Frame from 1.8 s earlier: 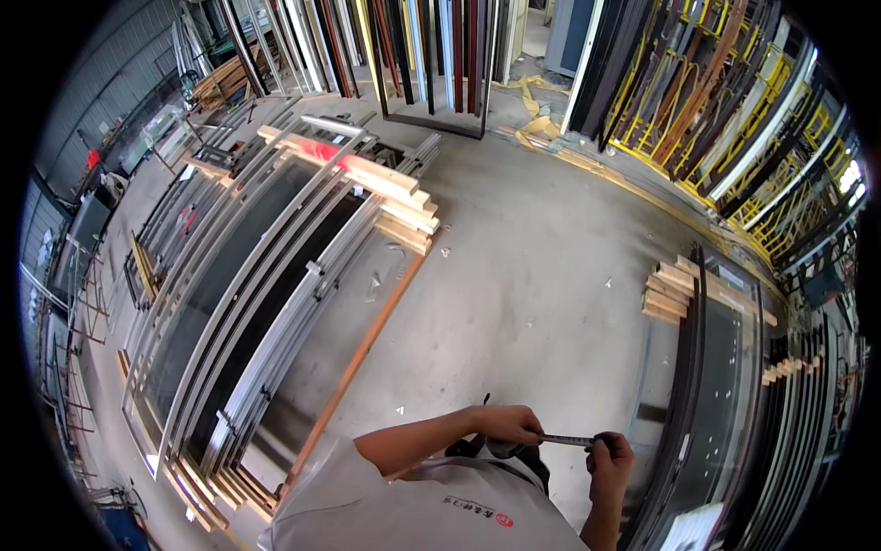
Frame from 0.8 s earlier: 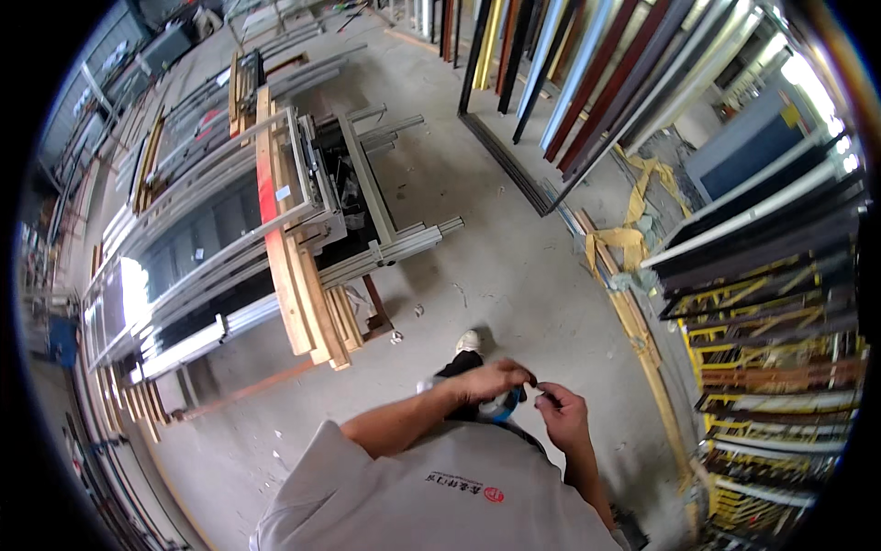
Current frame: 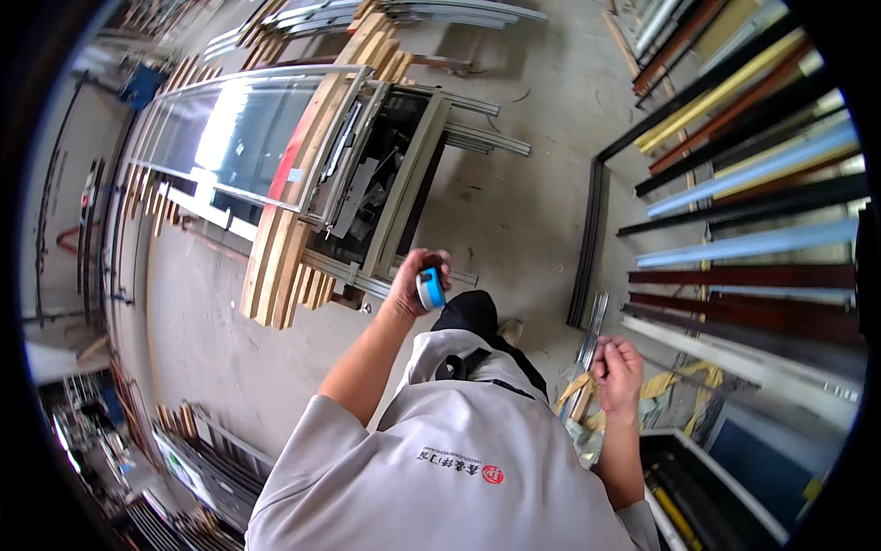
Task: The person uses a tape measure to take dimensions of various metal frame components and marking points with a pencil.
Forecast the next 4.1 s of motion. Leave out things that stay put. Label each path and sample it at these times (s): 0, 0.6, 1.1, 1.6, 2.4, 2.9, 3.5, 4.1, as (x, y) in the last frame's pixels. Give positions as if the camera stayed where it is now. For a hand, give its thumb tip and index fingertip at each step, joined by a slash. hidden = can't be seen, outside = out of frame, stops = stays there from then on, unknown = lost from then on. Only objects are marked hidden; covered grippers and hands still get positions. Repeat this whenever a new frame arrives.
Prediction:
blue and white tape measure: (431, 287) (367, 179) (405, 170) (397, 151) (392, 136) (369, 136) (362, 86) (367, 79)
left hand: (424, 249)/(444, 257) (343, 169)/(356, 166) (385, 157)/(393, 159) (368, 148)/(377, 147) (370, 141)/(379, 144) (360, 150)/(363, 145) (318, 218)/(321, 219) (317, 232)/(319, 235)
right hand: (609, 344)/(601, 342) (593, 174)/(588, 178) (473, 90)/(475, 99) (389, 110)/(391, 113) (383, 106)/(384, 107) (353, 132)/(358, 139) (363, 97)/(374, 89) (371, 85)/(372, 78)

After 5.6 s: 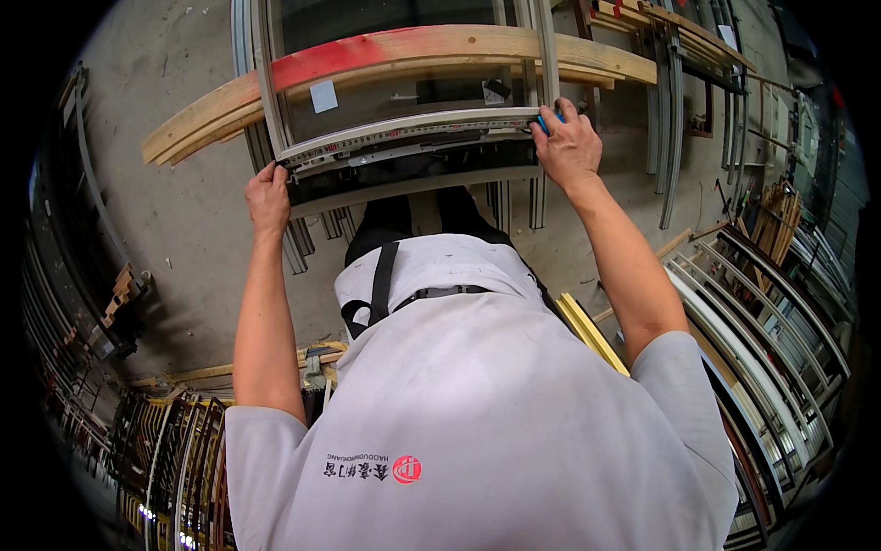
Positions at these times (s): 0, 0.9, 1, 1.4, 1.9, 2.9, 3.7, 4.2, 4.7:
blue and white tape measure: (545, 124) (548, 123) (546, 123) (547, 123) (547, 123) (546, 124) (547, 123) (537, 109) (538, 105)
left hand: (281, 164)/(280, 161) (281, 164)/(274, 159) (282, 165)/(274, 160) (281, 167)/(275, 162) (279, 167)/(276, 161) (280, 166)/(277, 162) (284, 160)/(280, 154) (351, 321)/(349, 327) (363, 357)/(365, 355)
right hand: (537, 128)/(545, 111) (536, 129)/(544, 110) (537, 128)/(545, 110) (537, 127)/(546, 112) (538, 128)/(545, 110) (537, 127)/(545, 113) (538, 125)/(547, 113) (529, 115)/(540, 110) (529, 112)/(540, 104)

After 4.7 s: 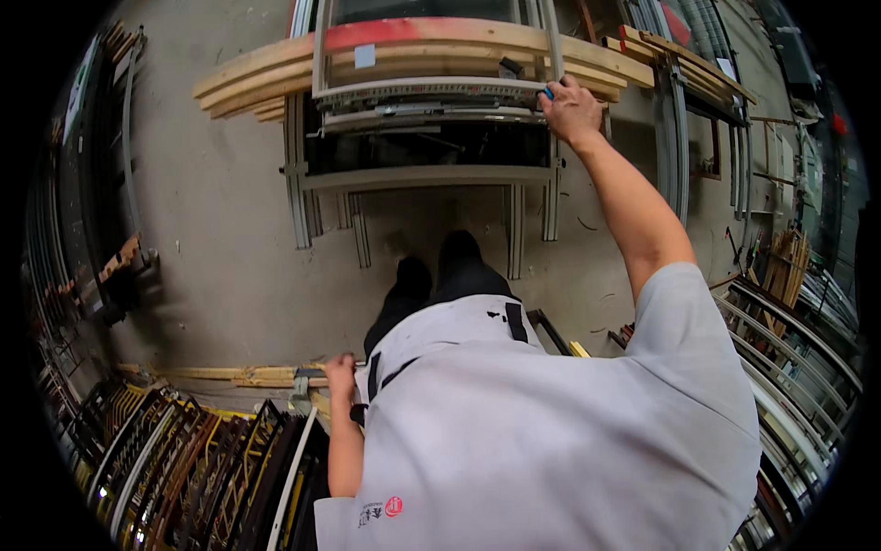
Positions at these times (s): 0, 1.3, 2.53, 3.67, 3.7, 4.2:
left hand: (350, 358)/(354, 359) (358, 355)/(364, 352) (314, 113)/(314, 110) (314, 114)/(314, 118) stops

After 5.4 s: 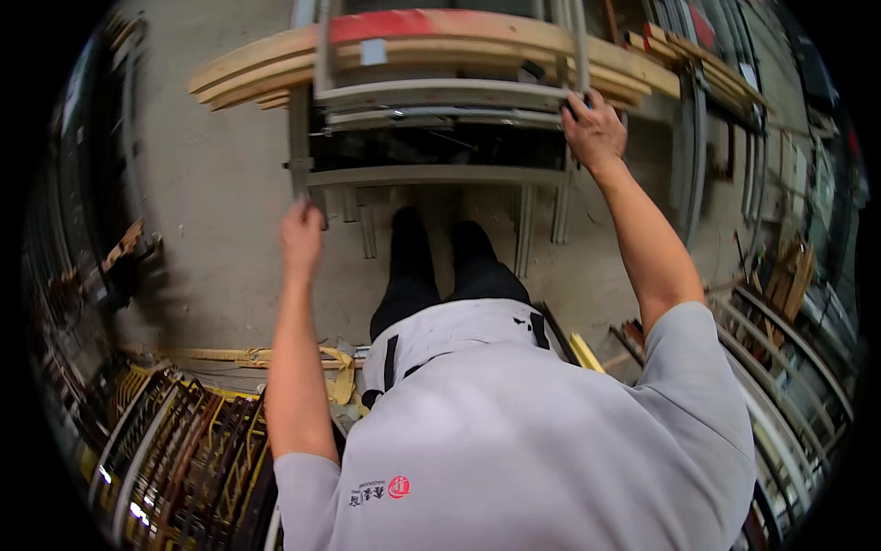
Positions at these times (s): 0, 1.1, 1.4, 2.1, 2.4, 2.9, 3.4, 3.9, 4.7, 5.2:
blue and white tape measure: (575, 107) (213, 323) (145, 293) (99, 78) hidden hidden hidden hidden hidden hidden
left hand: (314, 208)/(313, 204) (181, 318)/(190, 310) (138, 277)/(146, 271) (103, 58)/(109, 59) unknown
right hand: (567, 114)/(571, 95) (199, 335)/(216, 329) (126, 293)/(140, 287) (110, 43)/(109, 42) unknown

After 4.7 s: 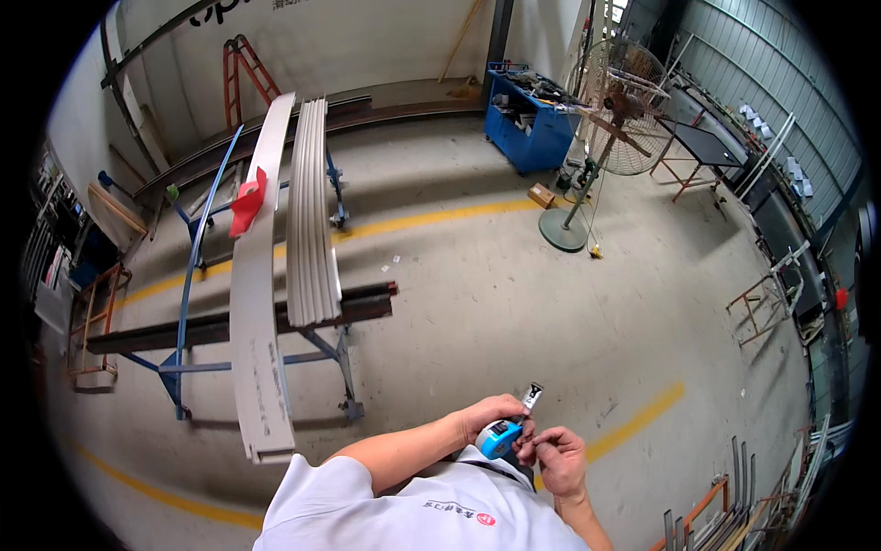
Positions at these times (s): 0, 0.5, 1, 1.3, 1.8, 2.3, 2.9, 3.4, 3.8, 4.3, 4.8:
blue and white tape measure: (498, 438) (478, 250) (429, 163) (391, 126) (309, 119) (297, 141) (298, 147) stops
thin marking pencil: (534, 442) (524, 196) (428, 122) (393, 100) (313, 85) (299, 109) (305, 95) (305, 113) (302, 120) stops
left hand: (527, 409)/(524, 433) (489, 231)/(494, 244) (436, 156)/(435, 166) (397, 117)/(397, 126) (307, 133)/(305, 137) (302, 144)/(301, 148) (302, 145)/(300, 146) (300, 152)/(292, 156) stops
right hand: (545, 442)/(533, 442) (539, 196)/(530, 197) (437, 140)/(433, 139) (402, 106)/(400, 105) (319, 88)/(317, 91) (306, 112)/(304, 114) (307, 100)/(304, 99) (308, 108)/(306, 112) (306, 115)/(303, 118) stops

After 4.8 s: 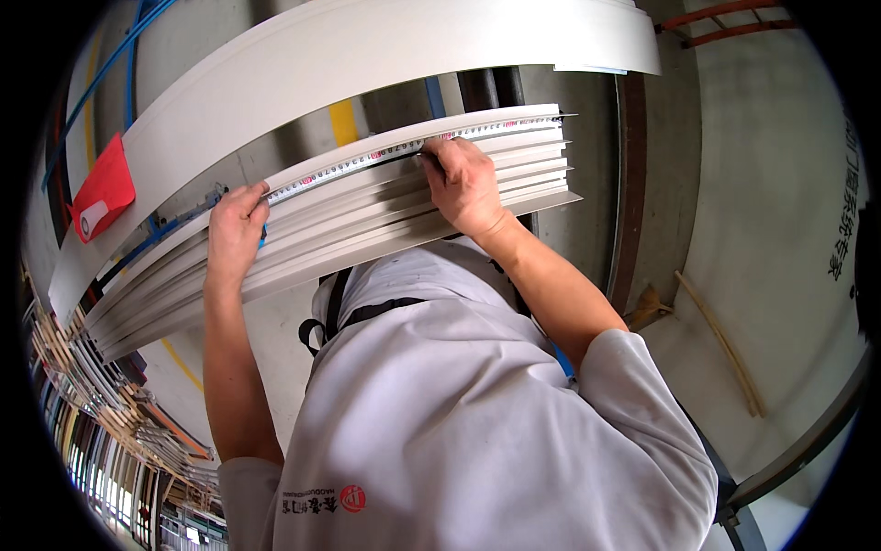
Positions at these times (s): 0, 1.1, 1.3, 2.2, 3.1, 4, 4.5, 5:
thin marking pencil: (420, 153) (459, 144) stops
right hand: (429, 167)/(424, 153) (469, 151)/(464, 145) (469, 152)/(464, 146) (474, 154)/(468, 143) (477, 161)/(468, 147) (473, 153)/(469, 143) stops

